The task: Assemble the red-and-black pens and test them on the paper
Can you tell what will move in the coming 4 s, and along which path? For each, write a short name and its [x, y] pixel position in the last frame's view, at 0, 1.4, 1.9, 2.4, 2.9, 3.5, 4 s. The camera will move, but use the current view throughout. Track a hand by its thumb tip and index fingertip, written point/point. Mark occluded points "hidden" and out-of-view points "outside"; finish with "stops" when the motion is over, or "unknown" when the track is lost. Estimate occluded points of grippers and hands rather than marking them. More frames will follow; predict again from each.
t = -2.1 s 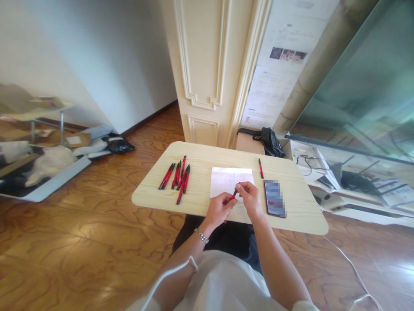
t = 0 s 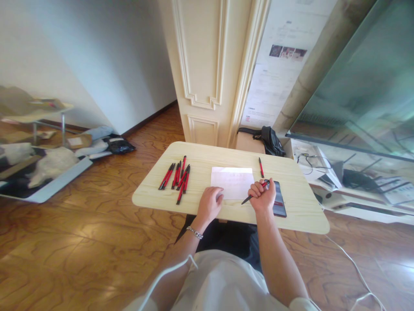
red-and-black pen: [255, 193] [247, 185] [244, 188] [243, 188] [244, 189] [246, 189] [248, 186]
right hand: [271, 179]/[263, 184] [244, 181]/[238, 184] [235, 189]/[235, 190] [235, 189]/[234, 190] [235, 189]/[234, 191] [235, 188]/[235, 189] [244, 184]/[240, 189]

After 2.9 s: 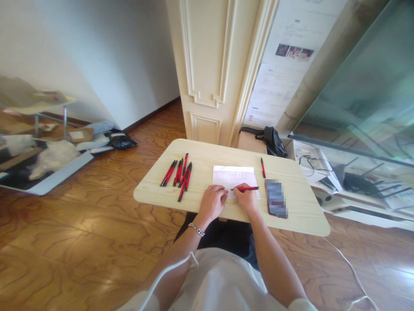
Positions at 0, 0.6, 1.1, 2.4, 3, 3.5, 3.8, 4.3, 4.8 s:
red-and-black pen: [246, 188] [248, 188] [251, 186] [257, 188] [233, 192] [258, 174] [270, 165] [266, 168] [266, 168]
left hand: [226, 195]/[230, 194] [226, 195]/[230, 194] [227, 194]/[229, 191] [233, 199]/[233, 195] [230, 186]/[229, 187] [243, 186]/[240, 184] [223, 188]/[221, 186] stops
right hand: [237, 189]/[236, 190] [237, 187]/[237, 188] [247, 184]/[242, 188] [281, 179]/[273, 181] [240, 202]/[239, 201] [259, 182]/[258, 180] [271, 167]/[271, 169] [266, 171]/[268, 173] [264, 170]/[267, 173]

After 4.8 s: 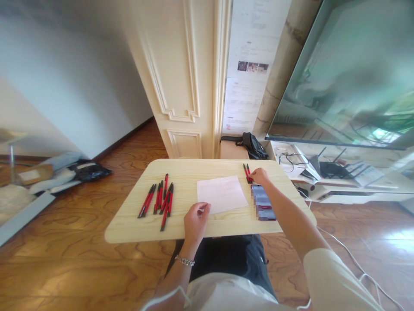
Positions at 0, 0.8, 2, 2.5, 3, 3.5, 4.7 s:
red-and-black pen (red barrel): [170, 200] [170, 200] [171, 197] [188, 197] [224, 205] stops
black pen grip tip: [171, 188] [171, 188] [171, 189] [188, 184] [220, 191] [219, 195] [220, 195]
left hand: [209, 207]/[208, 205] [207, 208]/[206, 206] [174, 207]/[171, 212] [188, 207]/[189, 213] [224, 216]/[227, 223] [211, 215]/[212, 218] [212, 206]/[214, 209]
right hand: [249, 176]/[251, 178] [249, 176]/[250, 177] [226, 200]/[225, 200] [223, 202]/[221, 201] [224, 201]/[223, 198] [222, 202]/[222, 203] [217, 197]/[224, 197]

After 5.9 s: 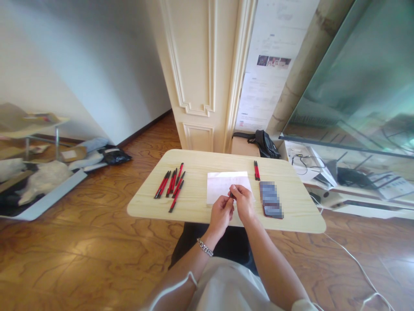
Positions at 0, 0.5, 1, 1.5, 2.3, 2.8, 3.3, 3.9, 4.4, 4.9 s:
red-and-black pen (red barrel): [230, 205] [229, 207] [230, 208] [230, 210] [228, 210] [227, 216] [226, 218] [220, 217] [217, 215] [223, 219]
black pen grip tip: [232, 194] [231, 194] [233, 192] [232, 195] [231, 195] [239, 189] [239, 185] [225, 191] [221, 189] [219, 188]
thin pen ink refill: hidden hidden hidden hidden hidden [234, 197] [234, 196] [221, 194] [218, 192] [226, 194]
left hand: [233, 199]/[233, 204] [232, 200]/[234, 205] [232, 201]/[235, 205] [233, 202]/[235, 205] [233, 202]/[235, 202] [233, 204]/[234, 204] [232, 207]/[234, 206] [221, 204]/[223, 204] [218, 203]/[220, 204] [226, 205]/[227, 207]
right hand: [233, 187]/[231, 193] [234, 189]/[232, 192] [236, 188]/[231, 190] [235, 189]/[232, 191] [234, 190]/[231, 190] [242, 184]/[240, 182] [243, 179]/[241, 177] [225, 186]/[226, 185] [220, 183]/[222, 187] [230, 181]/[228, 185]

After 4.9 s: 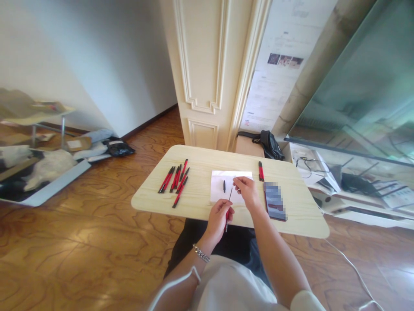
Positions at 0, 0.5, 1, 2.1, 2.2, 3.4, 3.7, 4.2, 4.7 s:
red-and-black pen (red barrel): [227, 218] [225, 216] [226, 215] [224, 216] [225, 216] [227, 216] [229, 212] [239, 202] [243, 189]
left hand: [231, 204]/[231, 206] [227, 203]/[229, 205] [228, 201]/[230, 205] [228, 201]/[228, 197] [229, 200]/[227, 196] [230, 201]/[230, 200] [229, 199]/[228, 196] [235, 198]/[233, 194] [227, 198]/[226, 198]
right hand: [235, 180]/[233, 184] [229, 186]/[230, 189] [231, 194]/[228, 196] [234, 189]/[233, 192] [233, 195]/[229, 198] [238, 187]/[236, 187] [240, 194]/[239, 193] [241, 198]/[240, 198] [242, 186]/[242, 189]

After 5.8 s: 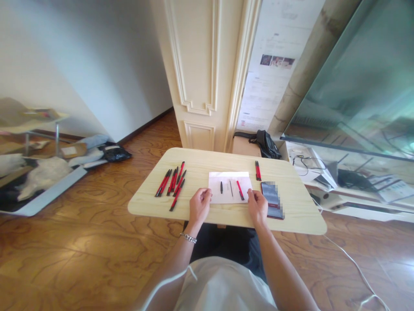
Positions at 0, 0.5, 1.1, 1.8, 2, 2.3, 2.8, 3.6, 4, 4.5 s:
red-and-black pen (red barrel): [240, 190] [240, 188] [230, 190] [223, 195] [224, 195] stops
thin pen ink refill: [231, 188] [231, 188] [231, 188] [231, 188] [231, 188] [231, 188] [231, 188] [230, 186] [230, 182] [235, 176]
left hand: [212, 191]/[212, 191] [212, 192]/[212, 193] [230, 197]/[230, 190] [227, 197]/[229, 194] stops
right hand: [251, 190]/[248, 196] [238, 183]/[241, 188] [233, 188]/[232, 188] [236, 187]/[234, 187] [237, 188]/[236, 189] [236, 184]/[233, 182] [232, 189]/[230, 187] [230, 185]/[233, 188] [234, 184]/[234, 188] [241, 174]/[240, 173]

